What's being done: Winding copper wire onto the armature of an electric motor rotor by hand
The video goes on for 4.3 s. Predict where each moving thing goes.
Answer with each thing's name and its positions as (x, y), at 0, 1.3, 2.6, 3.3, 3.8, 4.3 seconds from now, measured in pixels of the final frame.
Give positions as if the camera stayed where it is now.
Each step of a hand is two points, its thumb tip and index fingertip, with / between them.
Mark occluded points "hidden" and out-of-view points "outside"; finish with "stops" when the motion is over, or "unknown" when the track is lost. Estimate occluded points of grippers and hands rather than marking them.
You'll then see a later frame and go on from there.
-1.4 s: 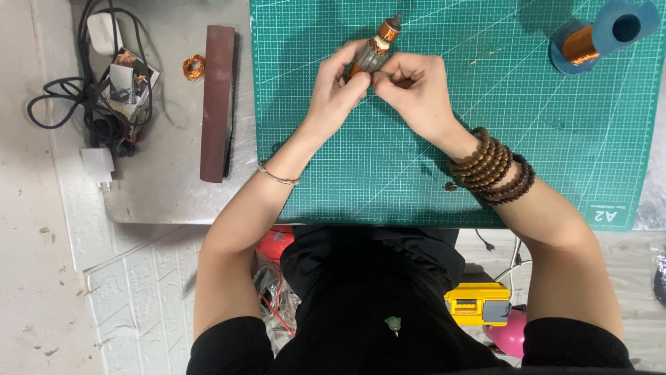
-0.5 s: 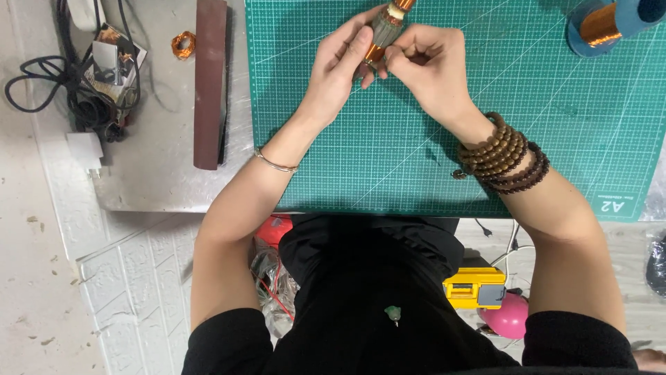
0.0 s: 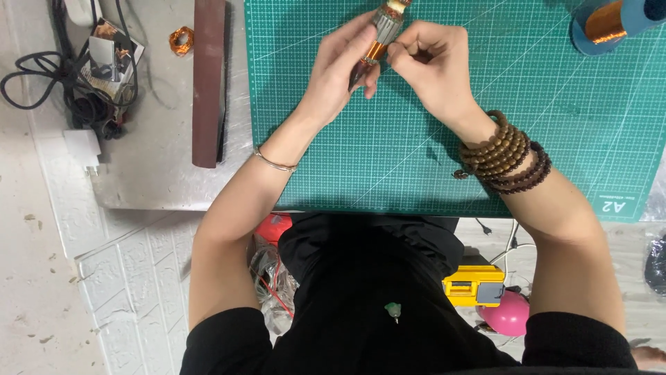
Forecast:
left hand: (373, 33)/(395, 12) (387, 48)/(393, 17) (366, 38)/(387, 39) (376, 35)/(392, 3) (375, 41)/(392, 0) (371, 51)/(385, 3)
right hand: (387, 44)/(393, 64) (385, 39)/(394, 59) (397, 36)/(409, 65) (393, 39)/(395, 59) stops

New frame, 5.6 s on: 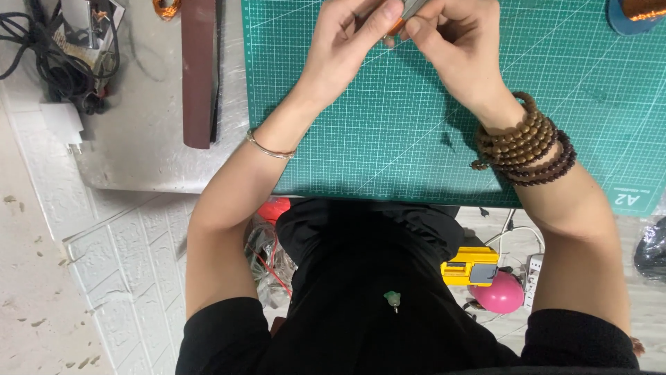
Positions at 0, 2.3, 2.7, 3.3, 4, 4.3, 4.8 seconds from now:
motor rotor with copper windings: (406, 10) (405, 28) (373, 27) (384, 43) (475, 57) (500, 86) (505, 97)
left hand: (398, 10)/(403, 18) (413, 46)/(405, 32) (397, 24)/(385, 29) (376, 19)/(392, 45) (434, 89)/(472, 27) (459, 130)/(485, 28) (474, 140)/(490, 20)
right hand: (410, 19)/(406, 38) (436, 10)/(433, 8) unknown

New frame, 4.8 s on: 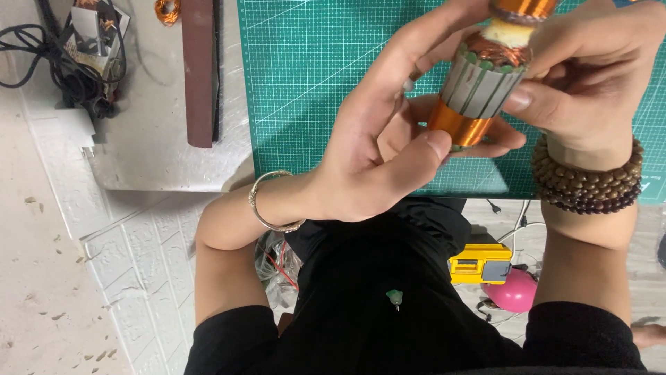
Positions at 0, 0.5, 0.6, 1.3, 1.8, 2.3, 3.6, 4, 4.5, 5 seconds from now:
motor rotor with copper windings: (480, 83) (462, 104) (460, 111) (444, 115) (441, 108) (439, 88) (415, 4) outside outside outside
left hand: (451, 127)/(462, 9) (442, 148)/(468, 14) (441, 147)/(471, 24) (432, 163)/(478, 44) (426, 146)/(484, 31) (426, 107)/(467, 15) (408, 22)/outside outside (396, 1)/outside (401, 10)/outside
right hand: (509, 94)/(514, 89) (495, 110)/(502, 104) (492, 117)/(500, 113) (475, 130)/(488, 120) (475, 123)/(490, 114) (463, 100)/(481, 99) (423, 25)/(445, 46) (417, 10)/(422, 21) (411, 16)/(413, 27) (415, 21)/(412, 34)

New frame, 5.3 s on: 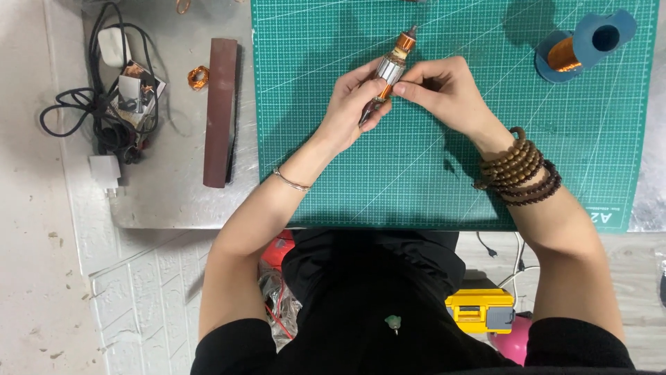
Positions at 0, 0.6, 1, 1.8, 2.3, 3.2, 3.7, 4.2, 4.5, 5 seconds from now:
left hand: (387, 82)/(398, 57) (389, 81)/(405, 60) (393, 87)/(402, 57) (383, 78)/(402, 61) (382, 90)/(403, 69) (388, 97)/(404, 69) (391, 99)/(403, 69) (386, 86)/(407, 65) (392, 90)/(407, 68) (387, 82)/(399, 58)
right hand: (394, 89)/(393, 96) (396, 89)/(402, 99) (395, 89)/(403, 101) (398, 89)/(402, 99) (391, 95)/(399, 107) (392, 97)/(401, 110) (392, 98)/(400, 110) (402, 95)/(404, 105) (399, 96)/(401, 107) (399, 89)/(402, 101)

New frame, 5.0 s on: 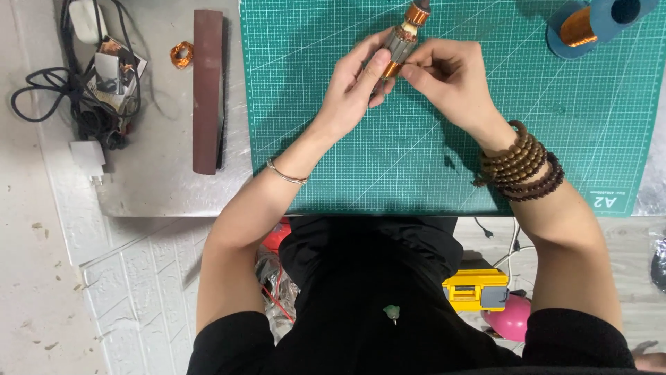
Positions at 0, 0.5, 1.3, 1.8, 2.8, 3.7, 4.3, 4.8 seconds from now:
motor rotor with copper windings: (400, 47) (398, 53) (393, 55) (392, 58) (401, 45) (402, 47) (395, 54) (393, 57)
left hand: (387, 57)/(401, 30) (385, 56)/(401, 32) (377, 51)/(399, 36) (381, 64)/(403, 39) (396, 67)/(407, 28) (389, 58)/(406, 27) (384, 68)/(405, 39) (384, 72)/(403, 43)
right hand: (400, 65)/(404, 78) (402, 64)/(404, 80) (397, 69)/(401, 83) (395, 73)/(397, 87) (402, 67)/(404, 82) (406, 66)/(410, 81) (398, 74)/(401, 90) (396, 78)/(397, 93)

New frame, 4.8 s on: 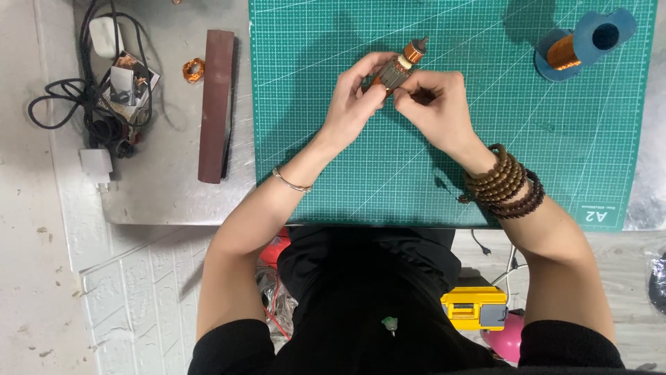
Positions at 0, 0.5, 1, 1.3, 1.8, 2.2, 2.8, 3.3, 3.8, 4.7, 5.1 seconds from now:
left hand: (385, 88)/(403, 62) (387, 91)/(403, 66) (386, 89)/(402, 76) (391, 91)/(404, 81) (393, 99)/(402, 88) (395, 82)/(412, 76) (384, 80)/(407, 58) (382, 87)/(402, 70) (389, 93)/(404, 75) (391, 79)/(395, 50) (391, 82)/(397, 52)

